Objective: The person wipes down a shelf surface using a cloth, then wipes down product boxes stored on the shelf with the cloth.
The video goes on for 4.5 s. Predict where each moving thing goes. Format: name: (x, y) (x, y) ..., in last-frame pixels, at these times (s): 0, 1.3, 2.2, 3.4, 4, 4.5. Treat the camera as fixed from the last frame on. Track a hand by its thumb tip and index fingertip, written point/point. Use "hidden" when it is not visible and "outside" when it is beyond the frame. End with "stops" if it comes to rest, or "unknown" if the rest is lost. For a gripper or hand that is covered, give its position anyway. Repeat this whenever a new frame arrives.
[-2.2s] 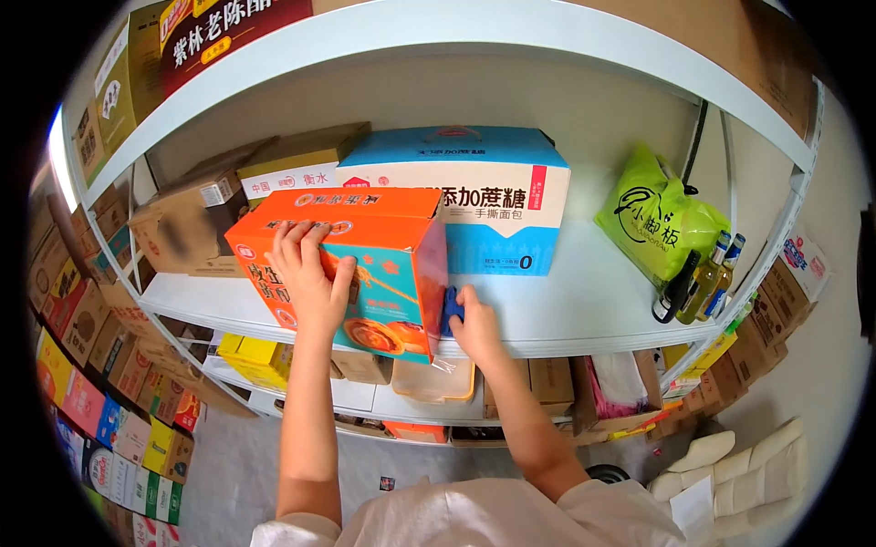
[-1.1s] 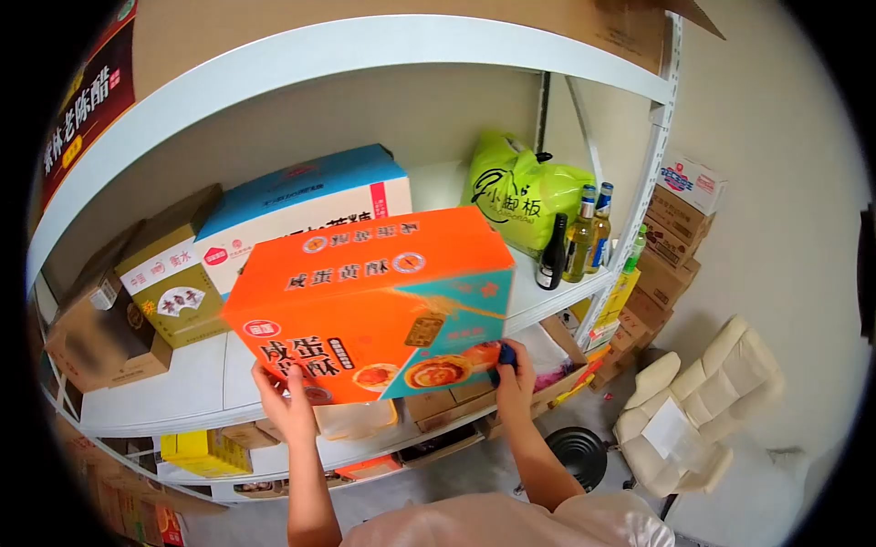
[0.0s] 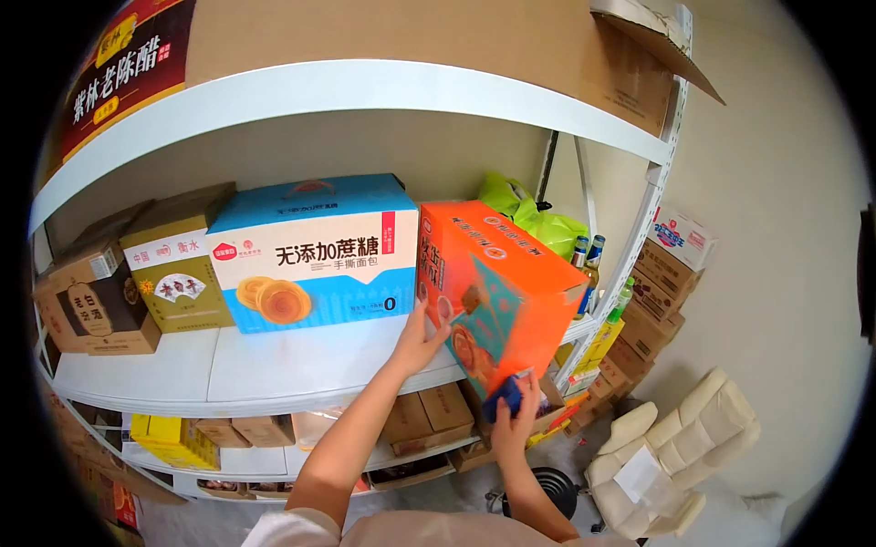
orange and teal pastry box: (495, 294) (354, 232) stops
blue and white bread box: (318, 256) (254, 256) (248, 257) (130, 361) (146, 361) (150, 354)
dark blue cloth: (505, 397) (391, 207) (401, 211) (244, 281) (187, 277) (357, 242)
left hand: (448, 329)/(424, 298) (231, 311)/(210, 281) (227, 276)/(184, 248) (178, 361)/(146, 309) (194, 359)/(151, 301) (197, 351)/(165, 301)
right hand: (503, 402)/(515, 380) (402, 222)/(400, 205) (400, 204)/(413, 204) (224, 305)/(247, 279) (161, 309)/(193, 277) (328, 261)/(367, 244)

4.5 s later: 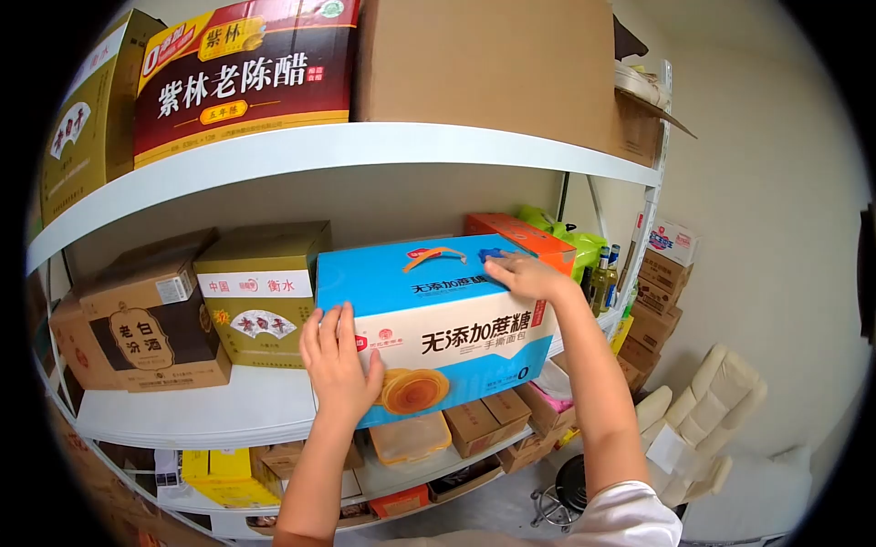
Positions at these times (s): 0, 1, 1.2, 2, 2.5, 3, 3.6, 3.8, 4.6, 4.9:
blue and white bread box: (433, 328) (408, 324) (409, 323) (426, 321) (429, 327) (430, 335) stops
dark blue cloth: (491, 257) (318, 272) (312, 260) (490, 238) (520, 267) (317, 309) (409, 322) (521, 303) (373, 364) (349, 399)
left hand: (368, 354)/(346, 307) (366, 368)/(345, 314) (368, 367)/(347, 311) (367, 363)/(348, 312) (368, 365)/(347, 309) (334, 371)/(289, 315) (342, 342)/(342, 310) (343, 344)/(344, 313) unknown
right hand: (484, 269)/(488, 261) (305, 285)/(326, 274) (301, 259)/(325, 262) (481, 226)/(496, 226) (514, 287)/(522, 267) (320, 335)/(314, 312) (408, 359)/(398, 335) (504, 332)/(510, 304) (375, 386)/(371, 363) (346, 419)/(331, 402)

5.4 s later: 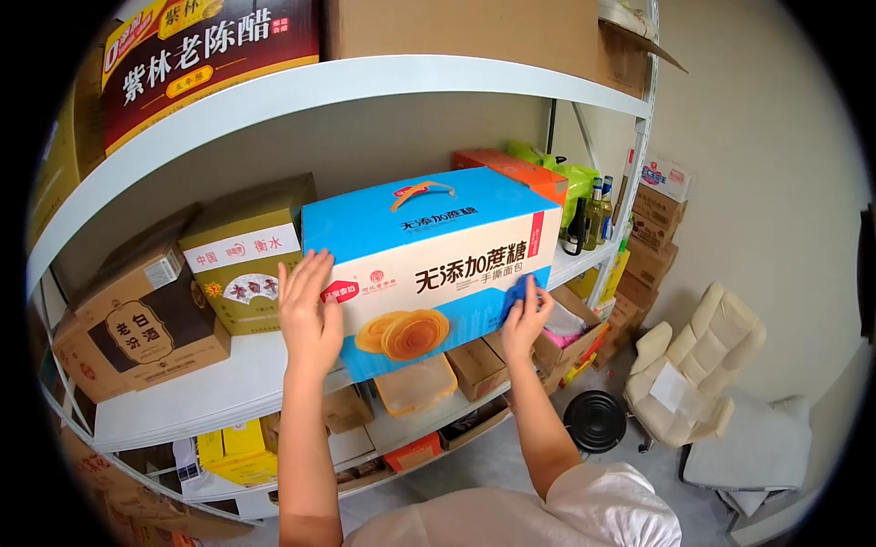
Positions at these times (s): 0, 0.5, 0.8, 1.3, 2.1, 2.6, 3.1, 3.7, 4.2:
blue and white bread box: (430, 271) (421, 271) (425, 273) (432, 269) (429, 264) (432, 271) (471, 267) (535, 260) (535, 268)
dark blue cloth: (521, 290) (488, 319) (371, 370) (456, 345) (535, 336) (506, 379) (523, 333) (533, 279) (515, 319)
left hand: (325, 298)/(330, 259) (325, 300)/(331, 258) (327, 300)/(331, 259) (327, 300)/(331, 259) (344, 264)/(307, 240) (342, 252)/(314, 214) (509, 321)/(512, 261) (548, 297)/(520, 267) (532, 284)/(518, 254)
right hand: (521, 302)/(531, 277) (486, 325)/(505, 305) (380, 380)/(372, 367) (458, 357)/(454, 348) (538, 341)/(544, 333) (509, 389)/(516, 374) (526, 341)/(528, 323) (535, 300)/(542, 268) (514, 339)/(518, 316)

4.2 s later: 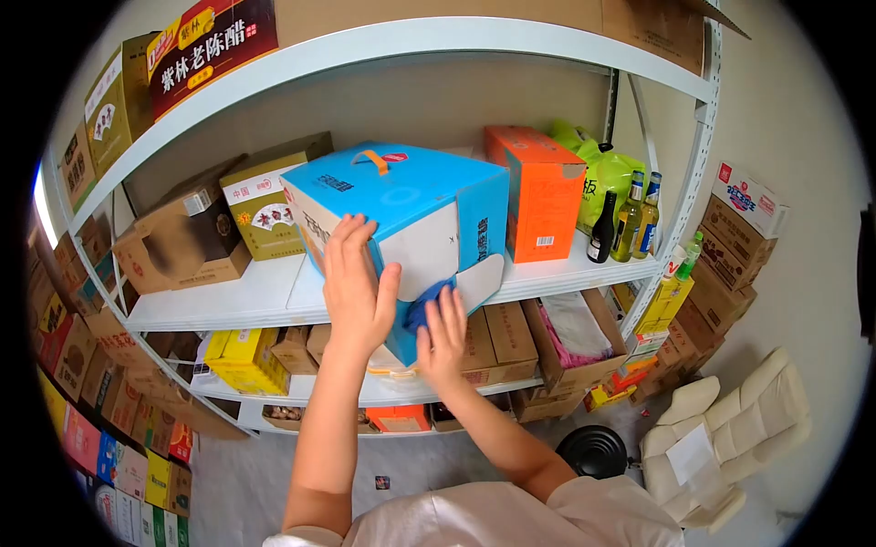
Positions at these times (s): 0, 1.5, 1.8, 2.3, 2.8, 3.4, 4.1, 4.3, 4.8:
blue and white bread box: (397, 243) (395, 242) (404, 247) (394, 241) (394, 238) (396, 240) (381, 238) (374, 234) (359, 229)
dark blue cloth: (427, 304) (510, 233) (513, 269) (436, 344) (414, 266) (457, 324) (325, 319) (287, 273) (498, 186)
left hand: (387, 260)/(370, 223) (384, 270)/(366, 226) (363, 289)/(327, 255) (281, 260)/(261, 244) (394, 268)/(393, 222) (407, 290)/(384, 227) (268, 263)/(264, 227) (264, 249)/(266, 221) (253, 241)/(265, 216)
right hand: (424, 326)/(427, 301) (507, 241)/(509, 221) (509, 276)/(513, 258) (447, 359)/(445, 329) (426, 286)/(419, 254) (457, 340)/(459, 315) (340, 326)/(324, 311) (301, 284)/(281, 264) (500, 204)/(505, 171)

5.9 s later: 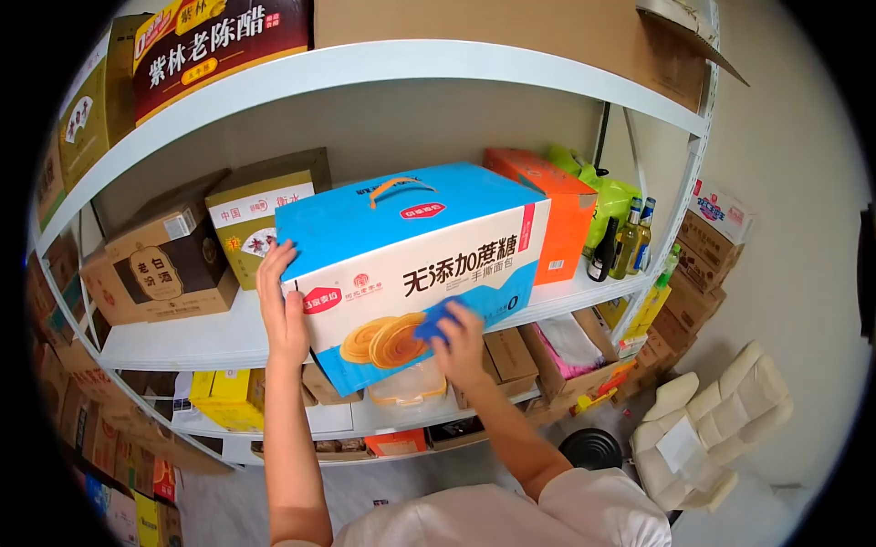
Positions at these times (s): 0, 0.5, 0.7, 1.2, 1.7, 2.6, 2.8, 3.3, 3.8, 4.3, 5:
blue and white bread box: (413, 271) (409, 274) (407, 275) (408, 277) (407, 272) (420, 267) (422, 265) (425, 271) (426, 271) (415, 274) (373, 278)
dark blue cloth: (438, 320) (495, 309) (415, 361) (414, 345) (530, 296) (501, 334) (514, 285) (494, 218) (499, 291) (491, 303) (498, 339)
left hand: (292, 285)/(292, 250) (297, 287)/(295, 252) (297, 288)/(295, 252) (311, 294)/(293, 253) (279, 277)/(269, 246) (493, 282)/(481, 245) (492, 285)/(482, 248) (492, 287)/(482, 250) (494, 292)/(483, 255) (492, 286)/(483, 246) (265, 301)/(235, 289)
right hand: (445, 330)/(449, 317) (488, 312)/(504, 303) (406, 369)/(418, 358) (413, 359)/(414, 347) (529, 292)/(536, 284) (501, 349)/(508, 313) (514, 299)/(520, 256) (496, 216)/(488, 200) (499, 301)/(501, 279) (498, 309)/(495, 290) (496, 339)/(499, 323)

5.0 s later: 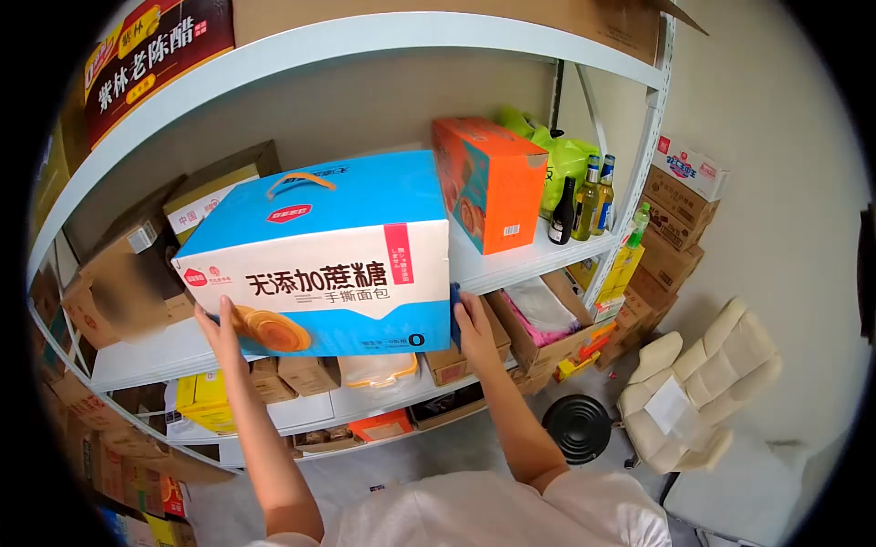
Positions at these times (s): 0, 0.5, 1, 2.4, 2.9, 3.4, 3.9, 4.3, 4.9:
blue and white bread box: (322, 263) (340, 256) (379, 234) (368, 206) (363, 188) stops
dark blue cloth: (454, 312) (484, 311) (512, 286) (386, 248) (384, 234) (388, 234) (351, 244) (341, 245) (263, 239)
left hand: (221, 298)/(195, 292) (257, 334)/(222, 311) (286, 318)/(262, 280) (293, 265)/(277, 250) (296, 246)/(284, 232) (260, 242)/(251, 225) (202, 255)/(179, 235) (207, 255)/(178, 244) (212, 262)/(197, 252)
right hand: (451, 311)/(454, 295) (472, 307)/(485, 294) (497, 283)/(516, 279) (360, 266)/(395, 237) (361, 255)/(388, 219) (393, 228)/(398, 213) (350, 244)/(362, 227) (342, 243)/(346, 230) (269, 235)/(274, 201)

